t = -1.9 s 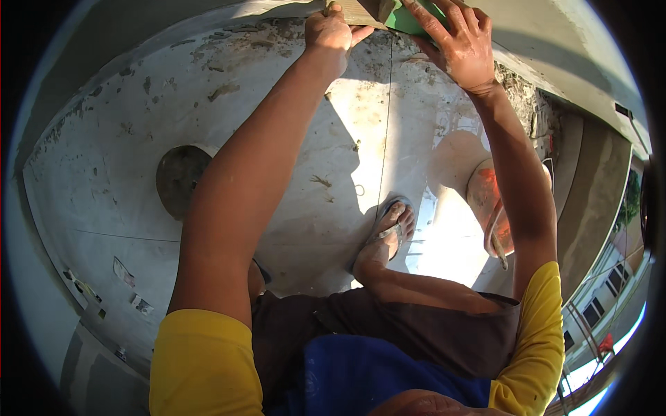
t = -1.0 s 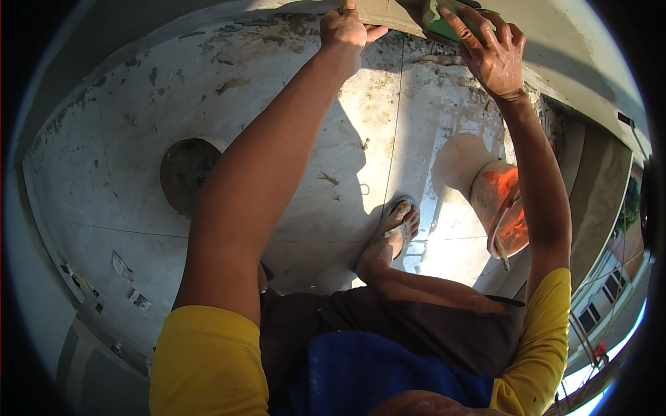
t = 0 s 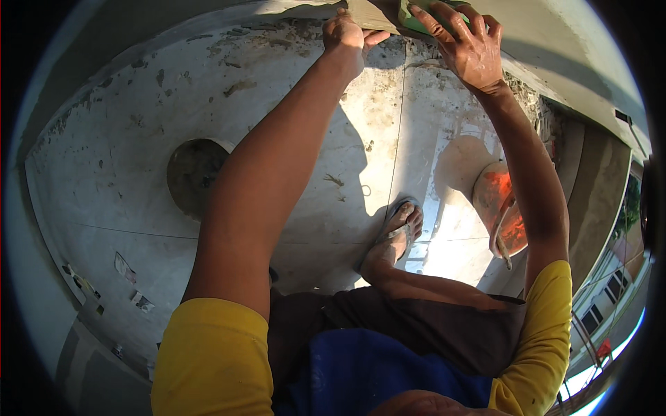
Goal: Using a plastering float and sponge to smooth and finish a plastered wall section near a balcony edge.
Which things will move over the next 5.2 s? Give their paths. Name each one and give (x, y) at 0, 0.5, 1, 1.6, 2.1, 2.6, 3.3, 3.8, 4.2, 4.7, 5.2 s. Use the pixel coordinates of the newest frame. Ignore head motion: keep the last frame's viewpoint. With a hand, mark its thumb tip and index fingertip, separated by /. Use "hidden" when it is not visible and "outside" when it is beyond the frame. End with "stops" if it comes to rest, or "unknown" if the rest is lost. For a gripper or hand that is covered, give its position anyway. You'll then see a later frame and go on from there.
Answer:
green plastering float: (425, 17) (430, 25) (434, 23) (428, 77) (441, 42) (433, 22) (446, 33) (452, 33) (450, 28) (410, 11) (390, 7)
mortar-coated rectangular board: (375, 16) (380, 17) (379, 18) (400, 23) (384, 19) (378, 18) (382, 18) (386, 19) (384, 19) (352, 14) (340, 7)
right hand: (442, 34)/(413, 9) (446, 43)/(424, 13) (444, 42)/(425, 13) (411, 90)/(441, 63) (439, 66)/(436, 31) (448, 43)/(424, 16) (455, 53)/(442, 23) (461, 51)/(445, 24) (461, 47)/(443, 21) (414, 38)/(398, 5) (388, 28)/outside

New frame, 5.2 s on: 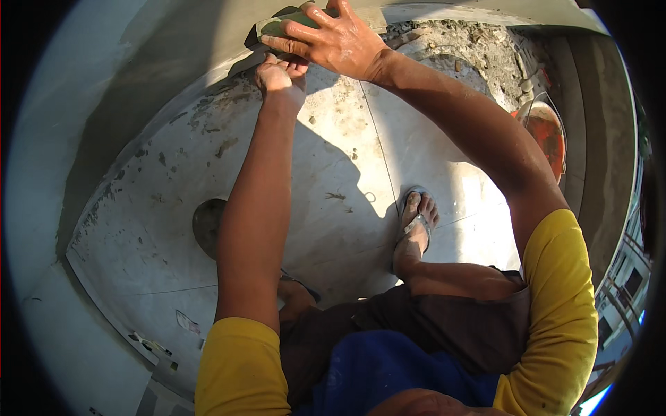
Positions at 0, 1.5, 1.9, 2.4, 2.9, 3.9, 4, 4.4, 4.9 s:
green plastering float: (293, 29) (373, 42) (336, 16) (344, 17) (355, 15) (380, 14) (405, 34) (362, 54) (398, 47)
mortar-coated rectangular board: (268, 45) (292, 38) (289, 42) (292, 42) (300, 39) (302, 37) (306, 37) (288, 45) (315, 33)
left hand: (266, 48)/(281, 35) (255, 59)/(259, 51) (251, 56)/(260, 49) (254, 59)/(262, 50) (256, 55)/(266, 47) (255, 55)/(264, 48) (254, 59)/(262, 50) (252, 59)/(261, 50) (271, 47)/(287, 40)
right hand: (306, 46)/(269, 35) (389, 71)/(376, 13) (368, 28)/(332, 7) (373, 29)/(338, 3) (385, 29)/(352, 7) (403, 32)/(384, 6) (420, 55)/(408, 7) (376, 57)/(353, 32) (413, 45)/(387, 24)

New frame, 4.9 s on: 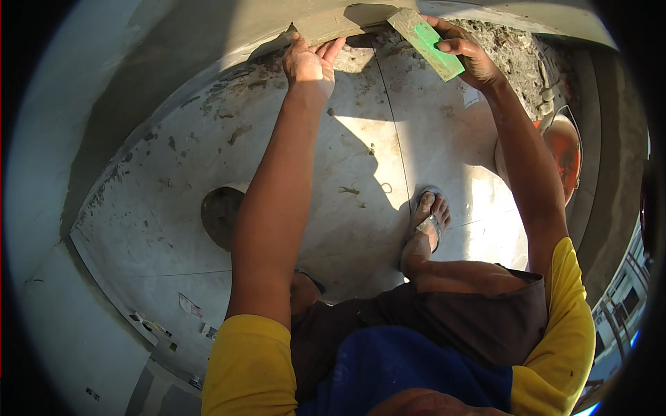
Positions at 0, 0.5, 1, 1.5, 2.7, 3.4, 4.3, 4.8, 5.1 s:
green plastering float: (426, 45) (451, 41) (492, 47) (425, 11) (485, 18) (421, 3) (457, 35) (450, 35) (442, 34)
mortar-coated rectangular board: (339, 23) (362, 18) (403, 12) (382, 16) (408, 13) (372, 17) (388, 12) (378, 14) (365, 15)
left hand: (293, 34)/(310, 27) (315, 28)/(328, 23) (357, 13)/(373, 12) (351, 15)/(367, 13) (363, 16)/(374, 11) (346, 19)/(361, 13) (350, 14)/(364, 13) (339, 21)/(350, 17) (326, 23)/(337, 18)
right hand: (442, 45)/(415, 20) (467, 45)/(438, 20) (505, 57)/(486, 18) (451, 21)/outside (503, 31)/(486, 11) (450, 23)/(436, 12) (468, 43)/(462, 15) (461, 44)/(451, 16) (454, 44)/(443, 14)

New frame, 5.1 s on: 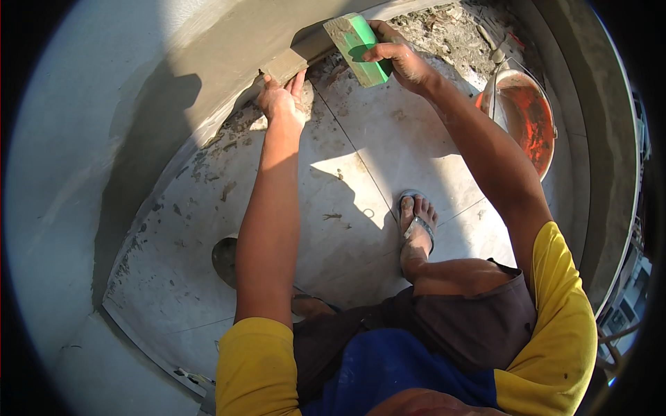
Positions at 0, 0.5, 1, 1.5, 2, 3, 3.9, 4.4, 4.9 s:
green plastering float: (358, 49) (339, 105) (387, 143) (256, 258) (444, 150) (509, 59) (554, 118) (518, 105) (268, 125)
mortar-coated rectangular board: (297, 57) (273, 112) (275, 206) (263, 236) (241, 237) (359, 191) (511, 143) (426, 138) (228, 192)
orange water bucket: (515, 121) (515, 121) (515, 121) (515, 121) (515, 121) (515, 121) (516, 133) (442, 132) (265, 177)
left hand: (266, 77)/(276, 68) (231, 137)/(244, 131) (218, 191)/(235, 194) (222, 196)/(237, 205) (183, 212)/(201, 211) (297, 182)/(306, 187) (468, 100)/(475, 113) (337, 134)/(360, 127) (194, 227)/(205, 214)
right hand: (368, 54)/(355, 29) (354, 112)/(334, 83) (393, 140)/(383, 120) (290, 275)/(231, 249) (457, 180)/(449, 102) (535, 62)/(506, 50) (575, 119)/(565, 117) (536, 96)/(500, 88) (268, 114)/(263, 124)

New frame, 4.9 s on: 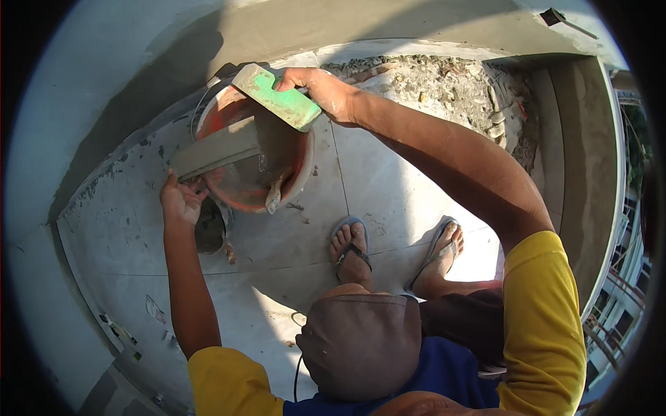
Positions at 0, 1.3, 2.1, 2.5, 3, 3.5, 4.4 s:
green plastering float: (276, 97) (457, 156) (464, 135) (441, 130) (460, 134) (498, 126) (475, 88)
mortar-coated rectangular board: (215, 149) (232, 243) (273, 244) (302, 233) (382, 170) (408, 105) (417, 56)
grey mortar bucket: (209, 225) (209, 225) (292, 212) (306, 197) (398, 117) (398, 157) (398, 157)
left hand: (173, 166)/(187, 160) (213, 245)/(224, 233) (247, 252)/(254, 242) (266, 240)/(269, 232) (334, 134)/(341, 141) (376, 69)/(366, 73) (384, 53)/(379, 59)
right hand: (279, 87)/(271, 96) (464, 150)/(444, 150) (477, 132)/(449, 126) (452, 127)/(423, 124) (473, 128)/(443, 120) (513, 124)/(485, 119) (488, 86)/(464, 75)

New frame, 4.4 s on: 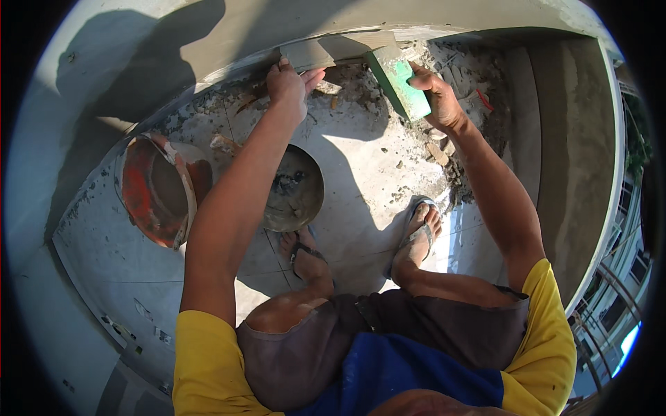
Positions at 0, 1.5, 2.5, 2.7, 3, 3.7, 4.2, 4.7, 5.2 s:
green plastering float: (399, 83) (368, 49) (318, 59) (363, 54) (292, 62) (331, 51) (355, 30) stops
mortar-coated rectangular board: (331, 49) (306, 48) (295, 50) (310, 46) (278, 52) (296, 49) (305, 49) stops
left hand: (283, 58)/(286, 61) (266, 54)/(278, 53) (272, 57)/(283, 49) (271, 58)/(285, 49) (270, 58)/(282, 48) (271, 60)/(284, 46) (269, 62)/(283, 47) (271, 58)/(287, 46) (274, 58)/(288, 45)
right hand: (414, 80)/(388, 65) (382, 74)/(374, 29) (352, 73)/(315, 58) (381, 74)/(353, 50) (329, 79)/(297, 59) (356, 67)/(326, 42) (377, 46)/(348, 24) (374, 46)/(341, 26) (373, 44)/(338, 25)

